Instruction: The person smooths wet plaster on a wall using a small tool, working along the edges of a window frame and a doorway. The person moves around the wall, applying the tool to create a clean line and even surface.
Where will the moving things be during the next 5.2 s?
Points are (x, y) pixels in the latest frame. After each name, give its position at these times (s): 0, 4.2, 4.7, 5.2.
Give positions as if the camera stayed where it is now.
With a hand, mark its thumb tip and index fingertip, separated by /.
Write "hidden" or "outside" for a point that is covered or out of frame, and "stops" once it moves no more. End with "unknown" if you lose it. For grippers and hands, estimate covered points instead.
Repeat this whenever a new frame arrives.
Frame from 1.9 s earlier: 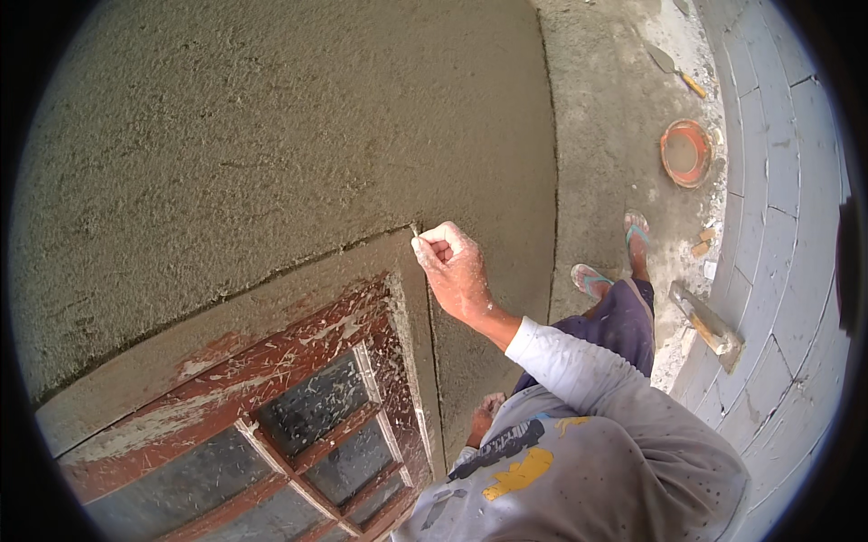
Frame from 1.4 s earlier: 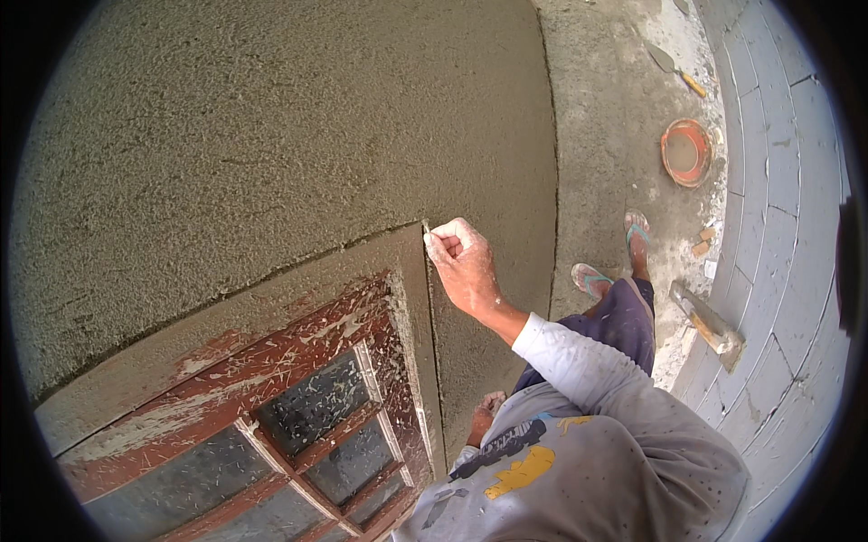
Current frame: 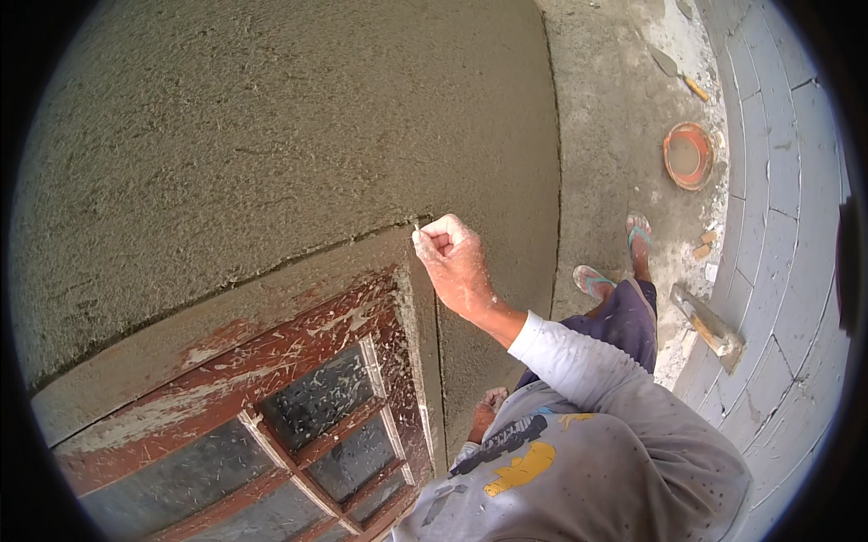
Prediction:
small thin metal nail-like tool: (416, 226) (363, 245) (423, 222) (388, 231)
right hand: (415, 237)/(421, 242) (371, 256)/(380, 259) (423, 232)/(430, 237) (388, 242)/(396, 249)

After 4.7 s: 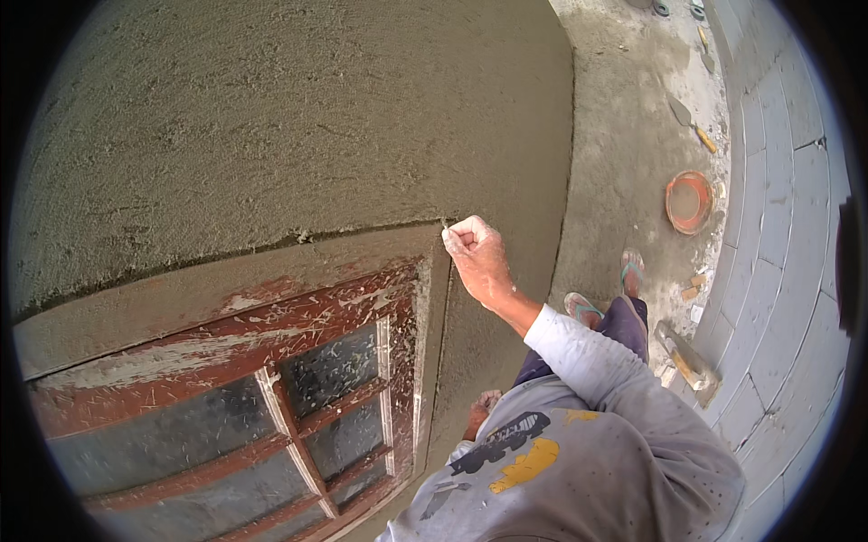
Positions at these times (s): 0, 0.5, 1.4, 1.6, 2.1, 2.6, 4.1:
small thin metal nail-like tool: (445, 225) (416, 227) (198, 254) (240, 243) (226, 248) (222, 252) (410, 231)
left hand: (498, 398)/(499, 392) (498, 386)/(500, 385) (494, 360)/(496, 358) (493, 360)/(495, 358) (490, 367)/(492, 365) (484, 367)/(486, 365) (499, 403)/(501, 402)
right hand: (444, 234)/(448, 240) (415, 236)/(420, 244) (205, 268)/(220, 267) (244, 260)/(260, 261) (235, 263)/(252, 264) (228, 263)/(248, 265) (414, 241)/(421, 245)

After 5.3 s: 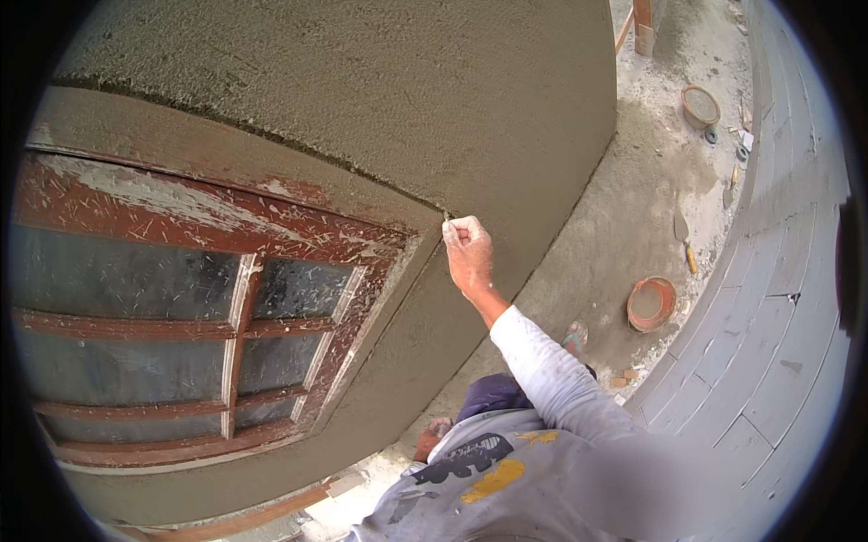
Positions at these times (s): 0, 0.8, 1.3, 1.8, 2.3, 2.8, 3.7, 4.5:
left hand: (447, 422)/(449, 423) (443, 424)/(445, 425) (440, 429)/(442, 429) (432, 431)/(435, 433) (431, 433)/(434, 433) (433, 433)/(435, 433) (437, 431)/(439, 432) (443, 432)/(445, 433)

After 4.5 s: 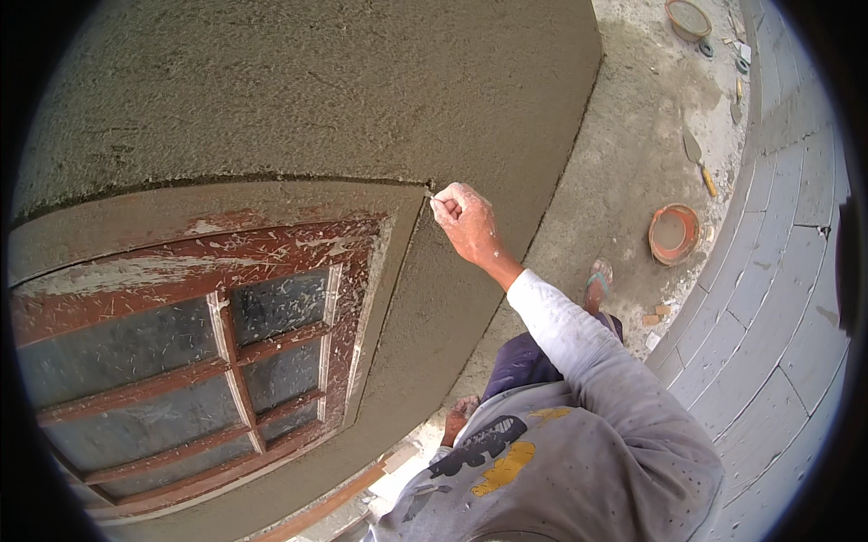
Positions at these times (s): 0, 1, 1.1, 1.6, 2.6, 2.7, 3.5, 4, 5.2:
small thin metal nail-like tool: (431, 194) (480, 182) (490, 182) hidden hidden hidden outside hidden hidden
left hand: (472, 401)/(476, 401) (494, 379)/(493, 378) (499, 373)/(500, 372) (509, 354)/(510, 351) (492, 32)/(487, 16) (503, 32)/(500, 18) (604, 33)/(600, 34) unknown
right hand: (435, 203)/(442, 206) (481, 189)/(475, 167) (495, 197)/(486, 174) (551, 273)/(556, 262) (709, 173)/(709, 166) (715, 164)/(714, 158) outside unknown

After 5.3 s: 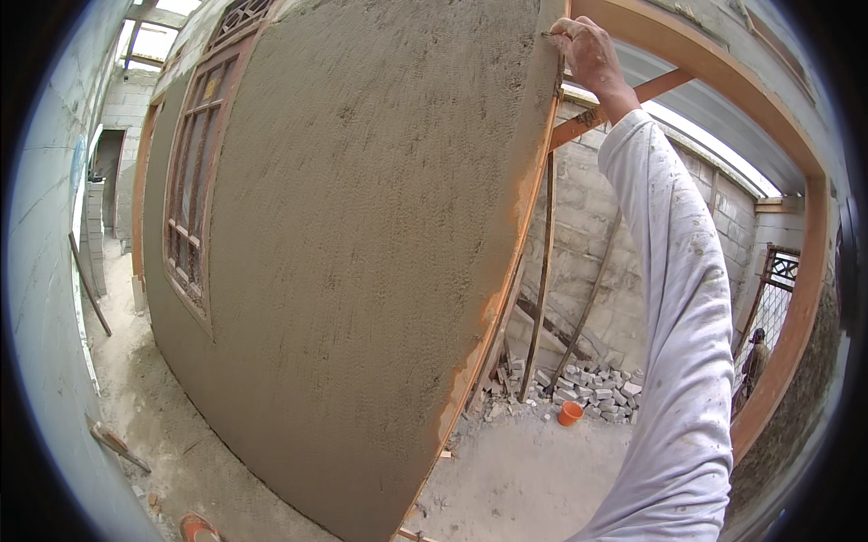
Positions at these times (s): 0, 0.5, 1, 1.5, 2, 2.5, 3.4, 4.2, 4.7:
small thin metal nail-like tool: (547, 34) (550, 19) (551, 34) (556, 6) (547, 52) (544, 70) (546, 39) (541, 79) (544, 62)
left hand: outside outside/(303, 541) outside outside outside outside outside outside outside
right hand: (557, 34)/(556, 28) (556, 13)/(558, 15) (560, 33)/(560, 28) (565, 7)/(564, 3) (556, 52)/(556, 48) (552, 71)/(552, 65) (557, 41)/(557, 36) (551, 78)/(551, 75) (554, 64)/(555, 61)

